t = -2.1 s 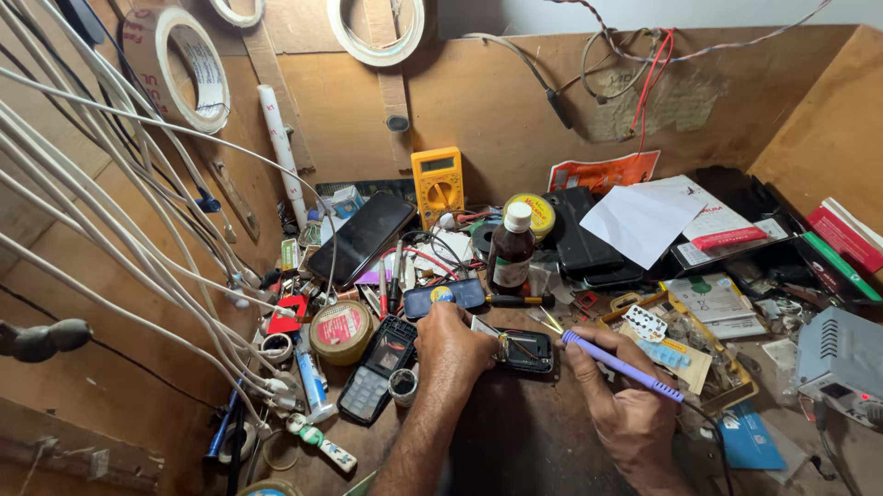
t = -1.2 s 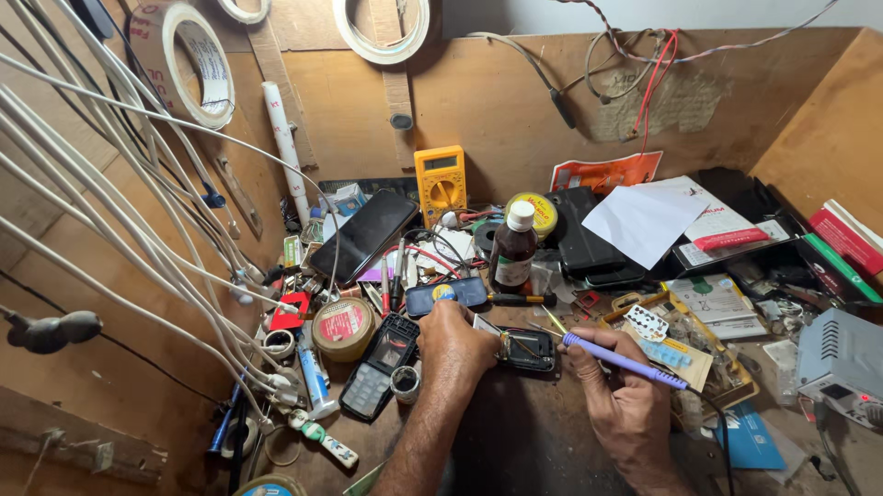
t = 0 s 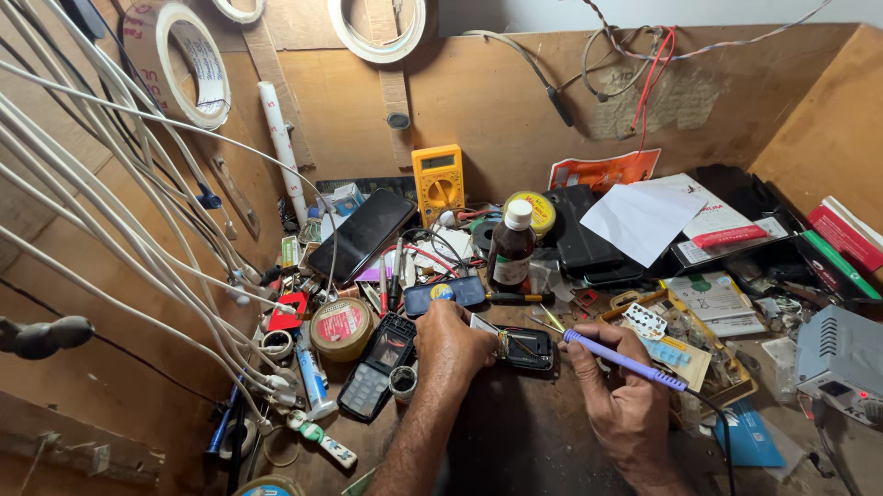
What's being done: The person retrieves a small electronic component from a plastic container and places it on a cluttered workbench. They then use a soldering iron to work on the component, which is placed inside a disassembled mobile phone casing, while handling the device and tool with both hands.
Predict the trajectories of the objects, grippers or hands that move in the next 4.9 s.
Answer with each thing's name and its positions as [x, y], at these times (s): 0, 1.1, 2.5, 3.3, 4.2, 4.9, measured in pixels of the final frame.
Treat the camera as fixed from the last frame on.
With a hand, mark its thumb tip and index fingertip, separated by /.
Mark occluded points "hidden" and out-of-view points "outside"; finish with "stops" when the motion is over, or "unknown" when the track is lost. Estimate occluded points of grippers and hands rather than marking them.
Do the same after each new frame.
purple soldering iron: [614, 357] [611, 356] [629, 347] [623, 357] [593, 349] [587, 354]
right hand: [572, 347]/[576, 333] [568, 346]/[573, 333] [590, 337]/[592, 329] [582, 343]/[581, 334] [558, 345]/[557, 337] [550, 352]/[551, 347]

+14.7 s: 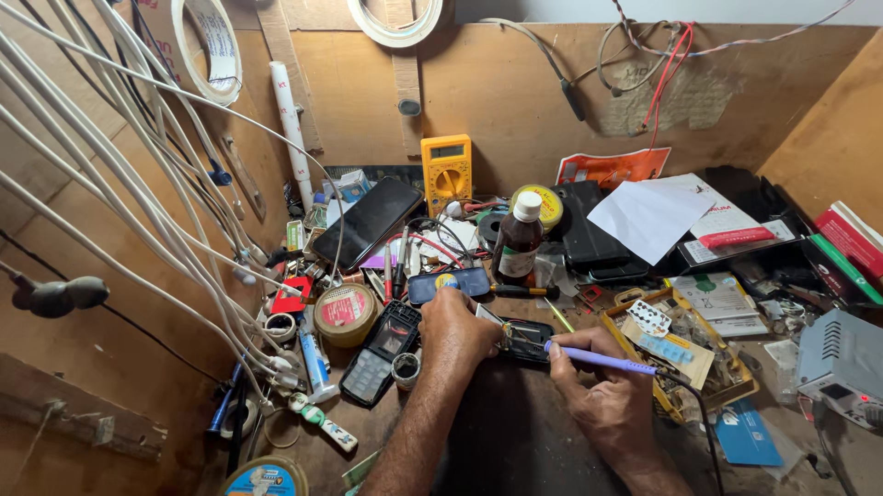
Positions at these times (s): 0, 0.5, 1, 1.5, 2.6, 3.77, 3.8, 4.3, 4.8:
purple soldering iron: [589, 357] [589, 356] [609, 358] [610, 356] [614, 383] [611, 388] [611, 389] [603, 392] [601, 391]
small silver phone display: [487, 316] [487, 316] [487, 316] [485, 316] [498, 348] [506, 350] stops
left hand: [493, 334]/[481, 329] [494, 336]/[481, 328] [492, 335]/[478, 326] [484, 328]/[474, 314] [518, 373]/[498, 324] [511, 341]/[489, 320] stops
right hand: [553, 352]/[557, 346] [553, 353]/[556, 346] [569, 345]/[573, 341] [568, 347]/[574, 340] [577, 368]/[579, 350] [572, 372]/[576, 357] [572, 372]/[576, 357] [563, 375]/[568, 359] [563, 375]/[567, 359]

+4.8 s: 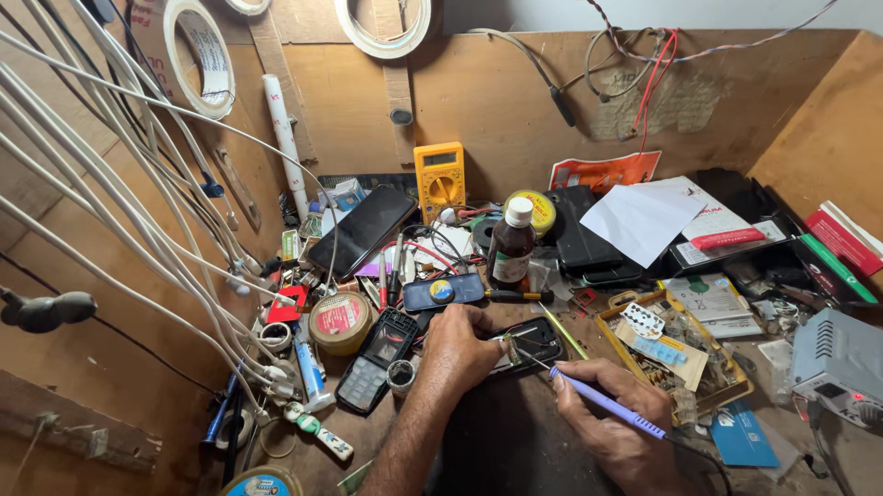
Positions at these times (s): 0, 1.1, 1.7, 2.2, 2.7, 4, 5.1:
purple soldering iron: [596, 397] [595, 395] [593, 394] [594, 394] [593, 394] [591, 394] [629, 385]
left hand: [507, 346]/[487, 330] [506, 349]/[488, 332] [503, 351]/[488, 335] [503, 351]/[488, 333] [505, 352]/[488, 334] [505, 351]/[488, 334] [502, 363]/[493, 331]
right hand: [558, 382]/[562, 365] [556, 382]/[559, 364] [555, 381]/[559, 364] [556, 378]/[560, 363] [556, 380]/[559, 363] [555, 381]/[558, 363] [595, 365]/[594, 339]

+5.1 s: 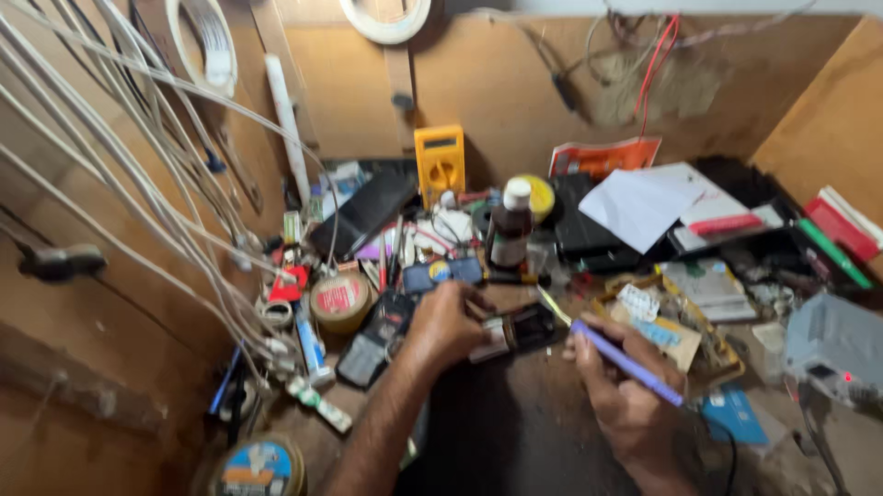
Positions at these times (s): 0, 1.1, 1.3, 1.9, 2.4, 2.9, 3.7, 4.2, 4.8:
purple soldering iron: [617, 357] [585, 359] [583, 359] stops
opened black phone casing: [527, 329] [510, 326] stops
small silver phone display: [490, 340] [475, 298] stops
left hand: [495, 338]/[488, 308] [492, 311]/[472, 285] [492, 312]/[473, 287] stops
right hand: [584, 337]/[584, 313] [549, 348]/[556, 325] [547, 349]/[552, 327] [546, 350]/[545, 328] stops

